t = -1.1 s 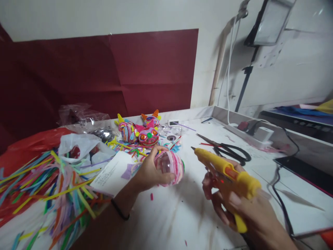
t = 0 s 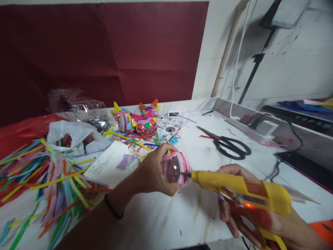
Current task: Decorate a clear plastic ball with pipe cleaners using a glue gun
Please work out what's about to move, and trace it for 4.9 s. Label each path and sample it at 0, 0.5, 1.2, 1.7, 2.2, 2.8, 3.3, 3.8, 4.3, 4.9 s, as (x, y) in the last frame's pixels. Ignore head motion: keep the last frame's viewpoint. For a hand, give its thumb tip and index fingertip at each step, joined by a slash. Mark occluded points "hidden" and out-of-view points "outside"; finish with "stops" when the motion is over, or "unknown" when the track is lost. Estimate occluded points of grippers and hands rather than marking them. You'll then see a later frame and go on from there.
clear plastic ball with pink pipe cleaners: (176, 169) (176, 170) (176, 170) (175, 169) (169, 161) (158, 139) (155, 144) stops
yellow hot glue gun: (247, 196) (247, 199) (246, 200) (244, 196) (229, 176) (203, 128) (195, 133) (197, 135) stops
left hand: (178, 187)/(176, 153) (180, 190)/(178, 155) (178, 190)/(177, 155) (177, 187)/(176, 154) (171, 178)/(168, 148) (164, 149)/(156, 127) (163, 154)/(154, 134) (162, 154)/(153, 133) (164, 155)/(154, 135) (165, 155)/(155, 135)
right hand: (266, 218)/(219, 180) (265, 225)/(220, 186) (261, 245)/(218, 183) (255, 238)/(217, 176) (237, 210)/(204, 164) (212, 133)/(186, 127) (203, 139)/(180, 132) (200, 147)/(180, 132) (200, 150)/(179, 134) (203, 150)/(180, 135)

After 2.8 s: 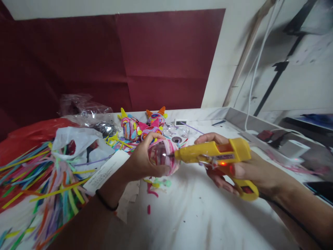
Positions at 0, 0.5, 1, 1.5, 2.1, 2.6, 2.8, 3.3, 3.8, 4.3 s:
clear plastic ball with pink pipe cleaners: (165, 156) (161, 162) (161, 163) (162, 163) (163, 163) (166, 156) (170, 151) stops
yellow hot glue gun: (221, 156) (209, 158) (211, 159) (211, 162) (213, 163) (222, 155) (232, 151) (229, 152) (229, 155) (232, 156)
left hand: (170, 170)/(163, 142) (169, 175)/(160, 148) (168, 175)/(159, 148) (170, 177)/(160, 149) (171, 177)/(161, 150) (174, 168)/(164, 142) (178, 163)/(168, 137) (177, 162)/(168, 138) (177, 164)/(169, 140) (178, 166)/(169, 140)
right hand: (237, 171)/(198, 148) (222, 172)/(190, 151) (217, 178)/(190, 150) (217, 183)/(189, 152) (220, 185)/(190, 154) (228, 177)/(197, 144) (239, 174)/(204, 139) (233, 174)/(203, 140) (242, 181)/(204, 143) (238, 183)/(205, 144)

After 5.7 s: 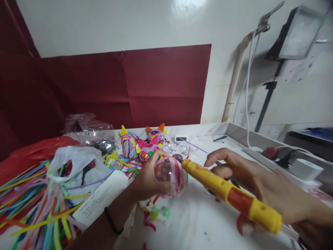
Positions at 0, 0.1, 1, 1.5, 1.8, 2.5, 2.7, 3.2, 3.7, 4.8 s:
clear plastic ball with pink pipe cleaners: (171, 176) (171, 177) (170, 173) (179, 181) (179, 183) (180, 186) (181, 187) (180, 185) (181, 177) (179, 170)
yellow hot glue gun: (233, 195) (226, 183) (198, 223) (203, 223) stops
left hand: (178, 191)/(169, 162) (178, 189)/(167, 160) (177, 187)/(167, 158) (183, 197)/(178, 168) (182, 198)/(179, 169) (182, 202)/(179, 170) (182, 204)/(181, 172) (184, 204)/(183, 171) (183, 190)/(178, 156) (179, 184)/(169, 161)
right hand: (238, 242)/(205, 170) (219, 209)/(206, 159) (198, 227)/(193, 202) (184, 188)/(184, 171) (185, 188)/(187, 169) (187, 193)/(181, 168) (188, 197)/(180, 169) (190, 194)/(178, 169) (192, 185)/(183, 164) (190, 171)/(184, 157)

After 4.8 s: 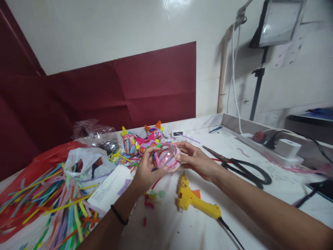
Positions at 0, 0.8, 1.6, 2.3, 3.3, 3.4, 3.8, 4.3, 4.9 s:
clear plastic ball with pink pipe cleaners: (167, 158) (165, 167) (165, 169) (165, 170) (162, 169) stops
left hand: (168, 168)/(159, 151) (164, 174)/(155, 160) (162, 175)/(156, 162) (161, 176)/(156, 162) (156, 181)/(152, 160) (155, 183)/(151, 160) (155, 186)/(149, 160) (155, 187)/(147, 156) (156, 187)/(148, 155)
right hand: (174, 157)/(173, 147) (171, 166)/(170, 159) (170, 169)/(170, 161) (169, 171)/(172, 164) (169, 177)/(171, 160) (168, 178)/(171, 160) (170, 180)/(172, 161) stops

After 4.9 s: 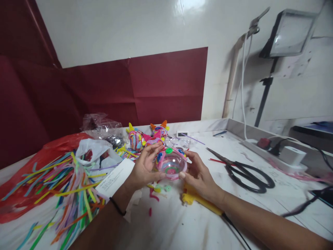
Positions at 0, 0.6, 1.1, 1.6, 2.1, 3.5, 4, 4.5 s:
left hand: (166, 178)/(159, 148) (166, 175)/(158, 152) (165, 174)/(158, 152) (175, 177)/(163, 149) (177, 173)/(162, 148) stops

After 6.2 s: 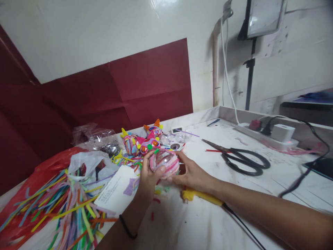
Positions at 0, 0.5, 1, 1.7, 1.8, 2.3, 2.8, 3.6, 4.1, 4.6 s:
clear plastic ball with pink pipe cleaners: (165, 163) (166, 161) (167, 163) (171, 167) (171, 169) (173, 172) (171, 171) (164, 167) (166, 168) (174, 175)
left hand: (163, 165)/(154, 152) (158, 160)/(155, 152) (158, 158)/(155, 154) (159, 159)/(162, 155) (161, 160)/(163, 156) (166, 162)/(171, 165) (170, 166)/(167, 161) (170, 175)/(155, 150) (171, 179)/(163, 149) (174, 184)/(175, 158)
right hand: (167, 180)/(168, 156) (170, 173)/(173, 154) (174, 163)/(176, 156) (176, 156)/(179, 160) (176, 157)/(180, 162) (174, 156)/(182, 164) (174, 158)/(180, 163) (176, 171)/(172, 161) (184, 167)/(175, 153) (184, 162)/(178, 150)

